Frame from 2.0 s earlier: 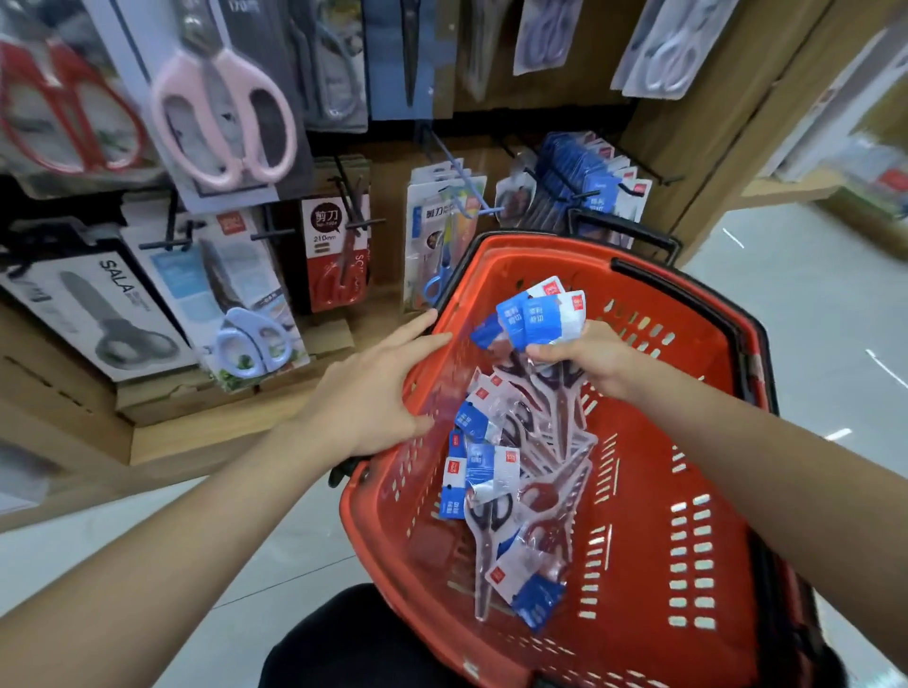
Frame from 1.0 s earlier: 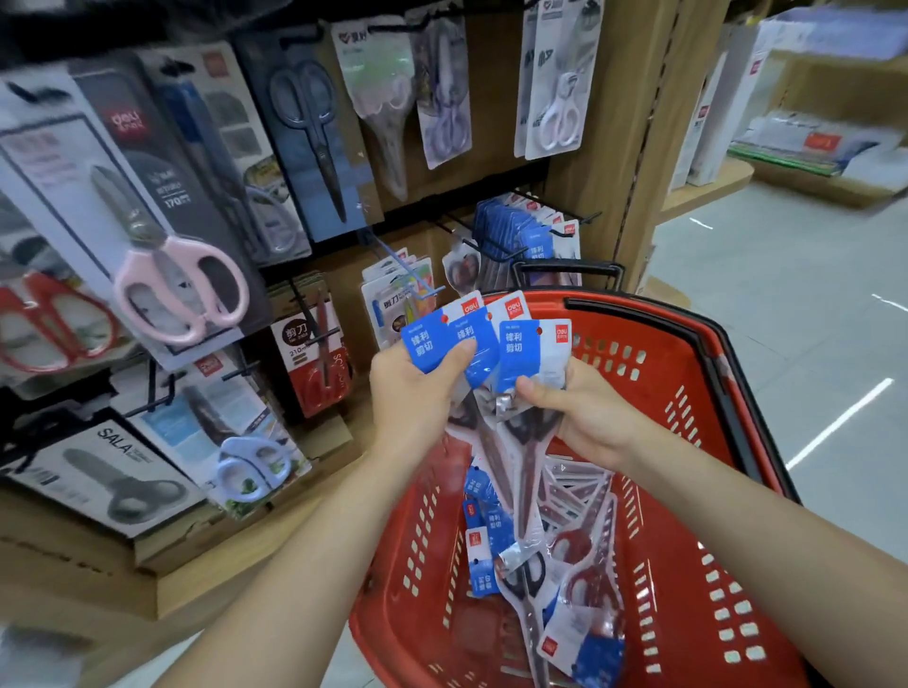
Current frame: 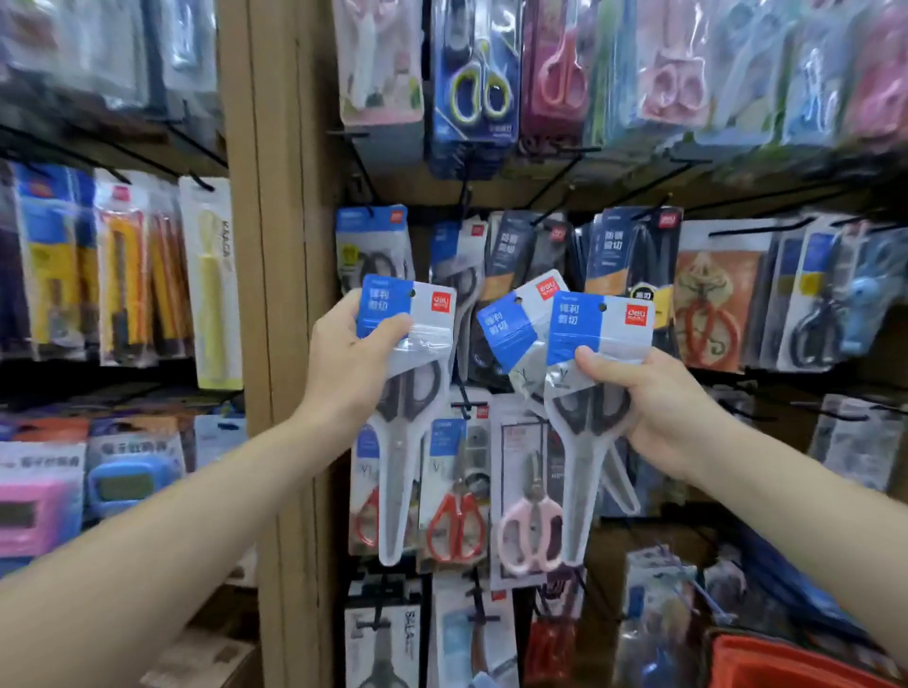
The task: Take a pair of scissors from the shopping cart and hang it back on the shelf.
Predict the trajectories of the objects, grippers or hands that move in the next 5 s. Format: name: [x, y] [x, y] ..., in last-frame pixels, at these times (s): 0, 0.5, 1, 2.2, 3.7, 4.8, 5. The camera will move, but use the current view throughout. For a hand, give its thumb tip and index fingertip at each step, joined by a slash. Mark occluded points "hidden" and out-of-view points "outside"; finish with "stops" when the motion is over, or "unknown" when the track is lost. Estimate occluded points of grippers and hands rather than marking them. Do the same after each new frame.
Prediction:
grey-handled scissors pack: [404, 394] [386, 270] [398, 267] [369, 261] hidden hidden hidden
grey-handled scissors pack: [546, 369] [493, 257] [518, 241] [484, 258] [379, 280] [367, 280] [367, 280]
grey-handled scissors pack: [590, 409] [522, 287] [548, 270] [519, 281] [514, 282] [464, 282] [459, 278]
left hand: [400, 317]/[406, 306] [349, 202]/[354, 205] [362, 209]/[366, 216] [451, 181]/[454, 176] [425, 289]/[410, 235] [314, 282]/[310, 213] [312, 284]/[312, 215]
right hand: [577, 354]/[566, 341] [515, 238]/[518, 232] [542, 228]/[546, 217] [506, 236]/[513, 229] [499, 226]/[495, 226] [468, 225]/[467, 229] [465, 234]/[502, 229]

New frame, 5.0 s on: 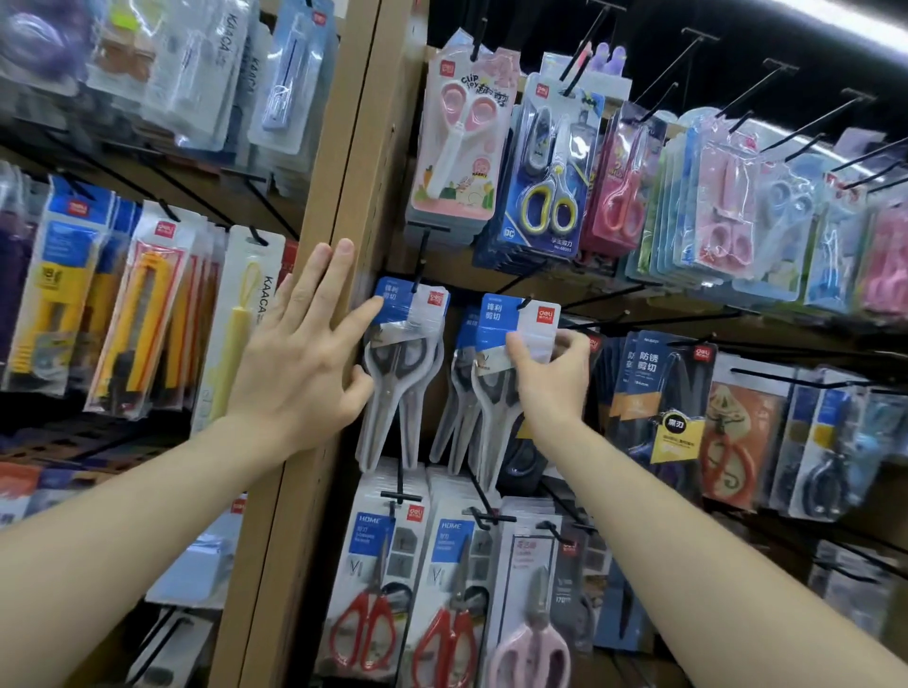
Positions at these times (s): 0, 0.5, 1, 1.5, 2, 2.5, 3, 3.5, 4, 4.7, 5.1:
grey-handled scissors pack: [505, 380] [488, 381] [477, 378] [497, 358] stops
left hand: [355, 363]/[369, 293] [356, 366]/[368, 296] [352, 367]/[359, 295] [537, 551]/[515, 526] outside outside outside outside outside outside outside
right hand: [511, 334]/[545, 334] [460, 384]/[469, 341] [456, 390]/[462, 344] [613, 554]/[600, 491] outside outside outside outside outside outside outside

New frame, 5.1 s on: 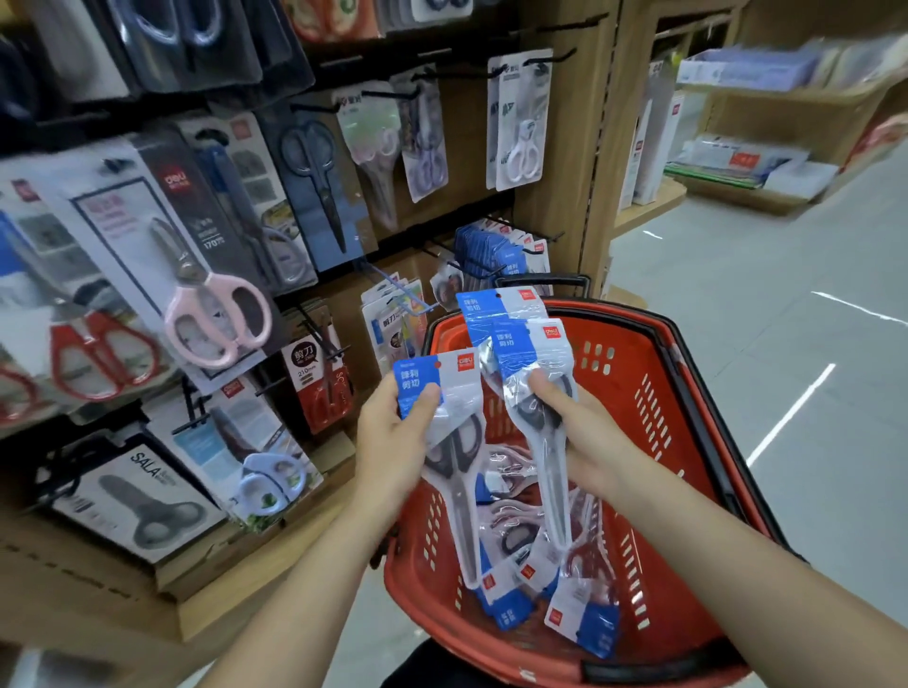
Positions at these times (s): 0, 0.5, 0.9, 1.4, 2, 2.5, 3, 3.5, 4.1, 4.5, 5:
grey-handled scissors pack: [451, 447] [177, 362] hidden hidden hidden hidden hidden outside hidden hidden hidden
red-handled scissors pack: [508, 348] [320, 231] outside outside outside outside outside outside outside outside outside
grey-handled scissors pack: [539, 404] [392, 315] [31, 84] outside outside outside outside outside outside outside [25, 60]
left hand: [431, 386]/[439, 371] [193, 294]/[195, 267] outside unknown
right hand: [531, 373]/[515, 365] [366, 296]/[356, 269] outside outside outside outside outside outside outside outside outside

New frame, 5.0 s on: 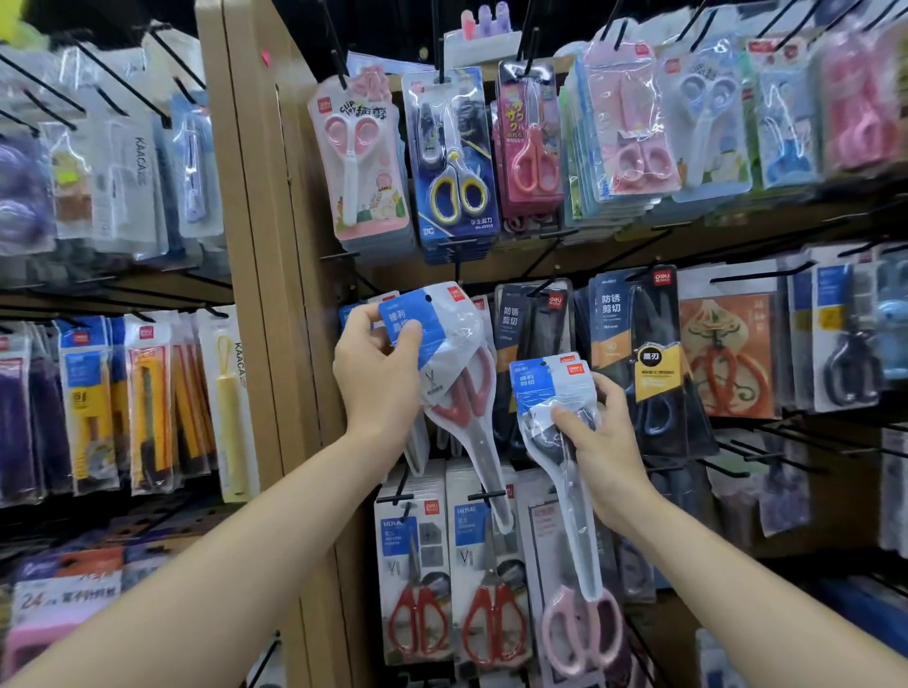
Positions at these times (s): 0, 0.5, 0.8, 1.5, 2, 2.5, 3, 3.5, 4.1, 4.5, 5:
red-handled scissors pack: [457, 390] [484, 375] [476, 382] [476, 374] [476, 374] [467, 374] [467, 374] [467, 374] [467, 374] hidden hidden
grey-handled scissors pack: [560, 443] [562, 443] [562, 439] [561, 443] [562, 435] [545, 443] [421, 415] [342, 373] [324, 378] stops
grey-handled scissors pack: hidden hidden hidden hidden hidden [559, 440] [540, 407] [499, 359] [484, 372] [474, 372] [468, 358]
left hand: [409, 321]/[402, 311] [452, 294]/[445, 289] [441, 294]/[436, 298] [448, 319]/[428, 292] [470, 352]/[472, 334] [524, 422]/[510, 410] [405, 372]/[389, 342] [351, 338]/[315, 283] [330, 345]/[298, 298] stops
right hand: [556, 412]/[575, 375] [554, 412]/[580, 365] [554, 412]/[581, 366] [549, 411]/[574, 367] [553, 413]/[567, 382] [543, 409]/[558, 389] [536, 375]/[540, 348] [493, 323]/[501, 258] [477, 335]/[485, 282] [433, 379]/[441, 331] [365, 347]/[380, 329]

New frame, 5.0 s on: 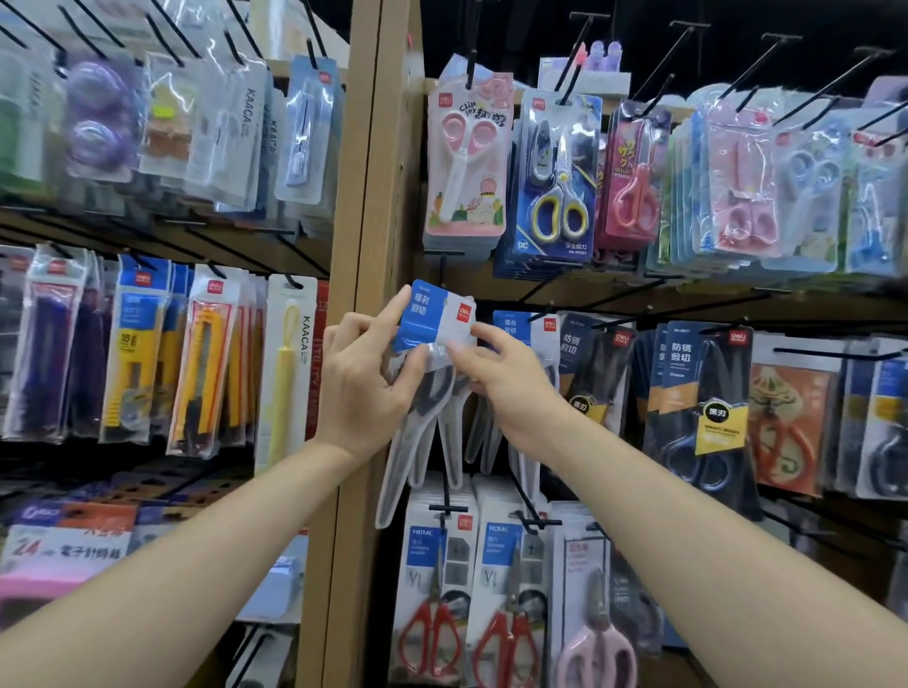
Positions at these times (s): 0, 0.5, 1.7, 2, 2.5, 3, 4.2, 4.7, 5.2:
grey-handled scissors pack: [423, 380] [449, 386] [424, 379] [426, 378] [440, 380] stops
left hand: [418, 341]/[393, 289] [378, 357]/[375, 289] [373, 355]/[374, 296] [375, 357]/[375, 298] [573, 570]/[571, 562] outside outside outside outside
right hand: [447, 348]/[456, 332] [461, 321]/[460, 321] [428, 403]/[419, 349] [444, 409]/[425, 350] [642, 631]/[619, 583] outside outside outside outside

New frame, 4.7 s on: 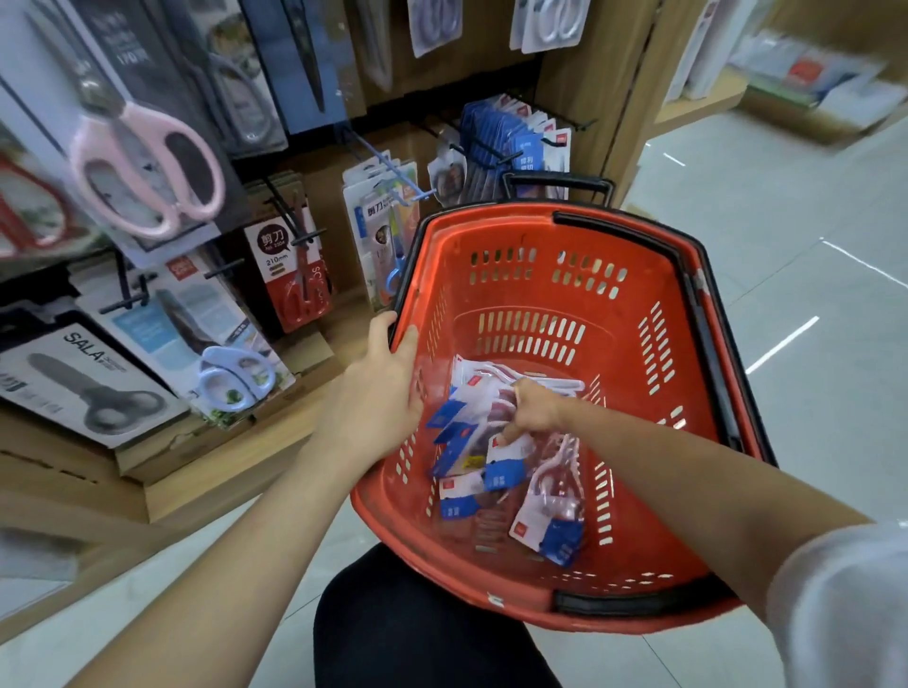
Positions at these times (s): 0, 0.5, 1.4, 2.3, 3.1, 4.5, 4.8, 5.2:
red-handled scissors pack: [475, 401] [539, 260] [468, 257] outside hidden hidden hidden hidden
red-handled scissors pack: [508, 451] [488, 387] [382, 327] outside hidden hidden hidden hidden
red-handled scissors pack: hidden [566, 286] [517, 205] outside hidden hidden hidden hidden
scissors pack with yellow sticker: [475, 433] [498, 302] [323, 191] hidden hidden hidden hidden hidden
left hand: [416, 381]/[410, 319] [446, 365]/[409, 297] [370, 271]/[360, 249] unknown
right hand: [500, 445]/[505, 417] [510, 332]/[515, 305] [471, 244]/[464, 219] outside unknown

